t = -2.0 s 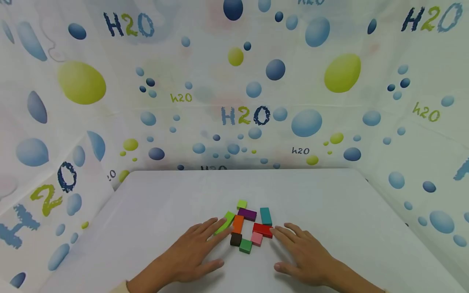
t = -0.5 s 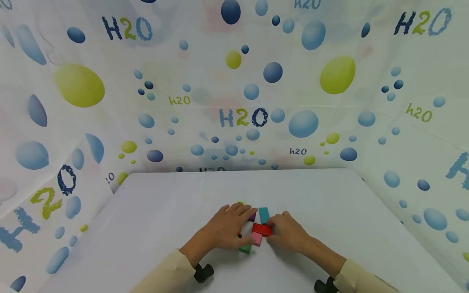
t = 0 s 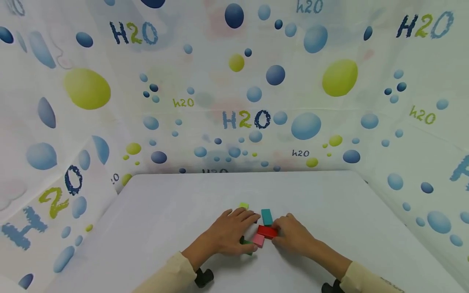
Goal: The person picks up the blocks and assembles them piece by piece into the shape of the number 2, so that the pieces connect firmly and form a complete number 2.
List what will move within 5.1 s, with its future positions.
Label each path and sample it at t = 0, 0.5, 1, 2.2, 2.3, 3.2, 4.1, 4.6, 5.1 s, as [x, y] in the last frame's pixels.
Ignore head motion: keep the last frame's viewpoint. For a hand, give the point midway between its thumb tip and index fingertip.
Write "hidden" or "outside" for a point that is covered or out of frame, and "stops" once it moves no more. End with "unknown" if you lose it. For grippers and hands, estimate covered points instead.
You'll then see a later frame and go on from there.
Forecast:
red rectangular block: [267, 232] [269, 233] [266, 240] [262, 268] [261, 271] stops
left hand: [253, 232] [250, 235] [242, 243] [237, 262] [237, 264] [236, 261] [218, 233] [217, 225] unknown
right hand: [266, 236] [268, 236] [266, 243] [260, 271] [260, 272] [257, 274] [237, 234] [224, 219] [223, 220]

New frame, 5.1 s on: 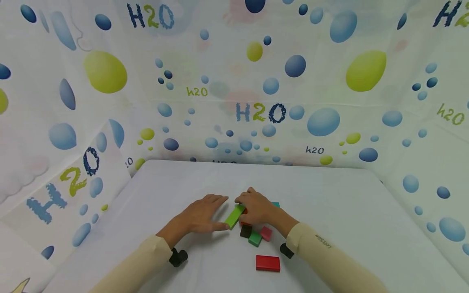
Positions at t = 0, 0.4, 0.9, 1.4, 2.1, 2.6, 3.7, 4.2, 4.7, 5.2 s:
long lime green block: [235, 216] [230, 215] [229, 214] [230, 217] [238, 240] [237, 259] [243, 261] stops
green square block: [255, 239] [255, 239] [255, 239] [255, 239] [255, 239] [255, 239] [255, 239] [254, 237] [249, 225] [248, 218]
right hand: [231, 209] [231, 211] [231, 214] [232, 216] [241, 240] [239, 260] [245, 265] [244, 260] [241, 243] [250, 222]

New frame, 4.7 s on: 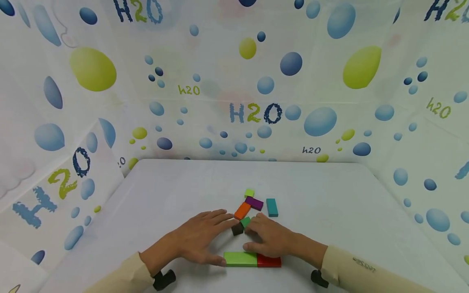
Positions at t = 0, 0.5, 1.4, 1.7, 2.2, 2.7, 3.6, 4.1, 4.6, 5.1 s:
teal rectangular block: [272, 208] [277, 201] [279, 200] [280, 200] [280, 200] [265, 208] [251, 237] [239, 249] [239, 248] [248, 238]
left hand: [228, 240] [227, 232] [233, 230] [238, 232] [242, 232] [235, 235] [218, 245] [217, 252] unknown
right hand: [238, 240] [246, 219] [274, 201] [279, 203] [278, 203] [263, 211] [249, 238] [236, 247] [235, 247] [245, 236]

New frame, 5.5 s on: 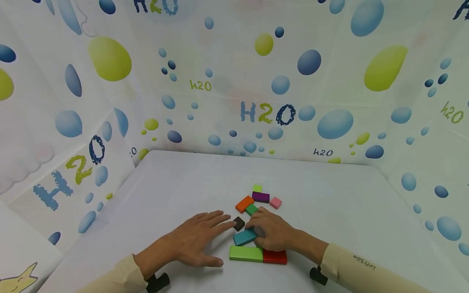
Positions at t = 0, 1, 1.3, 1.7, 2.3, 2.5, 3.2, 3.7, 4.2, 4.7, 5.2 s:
purple rectangular block: [261, 197] [261, 197] [261, 197] [258, 195] [258, 189] [260, 186] [262, 186] [263, 189] [265, 190] [263, 200] [262, 220]
green square block: [251, 209] [251, 209] [250, 208] [249, 203] [252, 196] [255, 193] stops
right hand: [243, 234] [246, 229] [243, 223] [245, 213] [249, 205] [254, 201] [262, 188] [263, 189] [263, 190] [261, 200] [261, 218]

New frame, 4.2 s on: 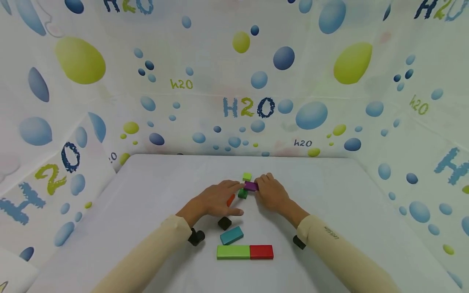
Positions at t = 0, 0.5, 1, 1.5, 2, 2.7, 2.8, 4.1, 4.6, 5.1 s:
purple rectangular block: [251, 186] [251, 197] [251, 216] [251, 222] [250, 226] stops
left hand: [238, 199] [238, 204] [240, 213] [239, 220] [238, 223] [233, 228] [233, 228] [240, 244] [239, 252] [239, 254]
right hand: [250, 187] [248, 197] [249, 214] [249, 221] [248, 224] [246, 228] [246, 228] [247, 218] [250, 215] [248, 214]

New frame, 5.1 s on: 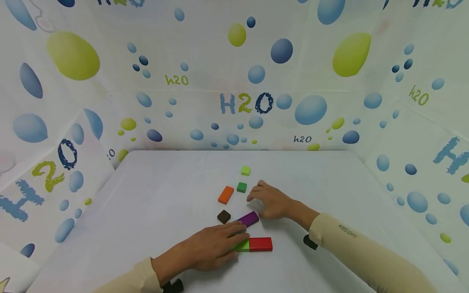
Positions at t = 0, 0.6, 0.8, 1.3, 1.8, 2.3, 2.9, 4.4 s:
dark brown square block: [224, 216] [224, 216] [224, 216] [224, 217] [226, 215] [232, 210] [244, 205] [260, 209]
right hand: [247, 207] [227, 209] [223, 211] [219, 216] [221, 214] [227, 209] [239, 205] [255, 211]

